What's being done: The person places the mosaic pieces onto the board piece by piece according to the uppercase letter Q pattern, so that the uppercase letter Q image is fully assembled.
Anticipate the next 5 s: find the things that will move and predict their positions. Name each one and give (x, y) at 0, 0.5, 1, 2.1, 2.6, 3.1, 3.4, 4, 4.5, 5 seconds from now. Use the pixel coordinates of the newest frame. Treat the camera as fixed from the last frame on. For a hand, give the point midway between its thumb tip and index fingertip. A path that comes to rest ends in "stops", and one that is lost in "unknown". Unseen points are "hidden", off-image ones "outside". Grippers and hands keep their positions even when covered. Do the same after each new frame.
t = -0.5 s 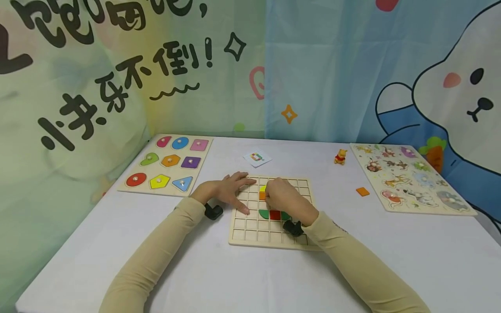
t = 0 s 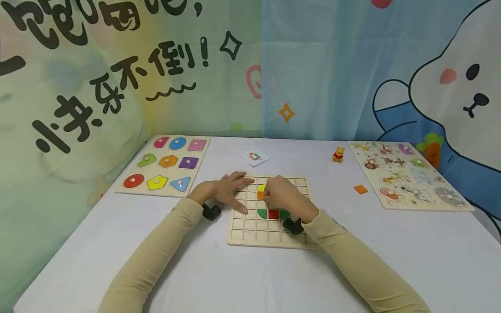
orange square mosaic tile: (361, 189) (361, 189) (361, 189) hidden hidden hidden hidden hidden (310, 175) (282, 185)
right hand: (272, 200) (281, 194) (294, 183) (361, 184) (361, 186) unknown

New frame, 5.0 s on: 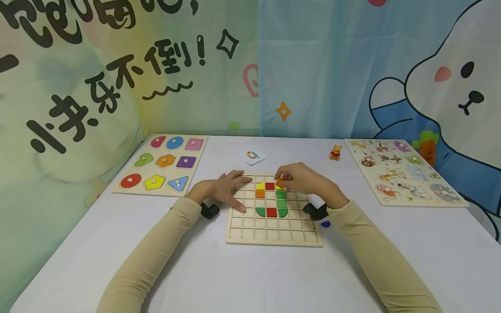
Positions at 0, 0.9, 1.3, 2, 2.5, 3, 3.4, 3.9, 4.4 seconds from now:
orange square mosaic tile: (279, 183) (260, 195) (261, 195) (259, 200) stops
right hand: (283, 182) (266, 197) (266, 197) (262, 205) (268, 201) (281, 202) (287, 208) (289, 208) (292, 211)

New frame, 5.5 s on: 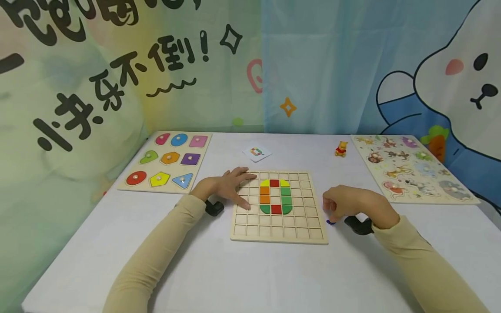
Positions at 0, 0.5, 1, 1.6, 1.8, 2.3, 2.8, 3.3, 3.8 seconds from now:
dark blue semicircle mosaic tile: (330, 222) (326, 215) (311, 208) (293, 216) (291, 217) (288, 217) stops
right hand: (331, 216) (333, 215) (317, 210) (299, 217) (296, 219) (293, 221) stops

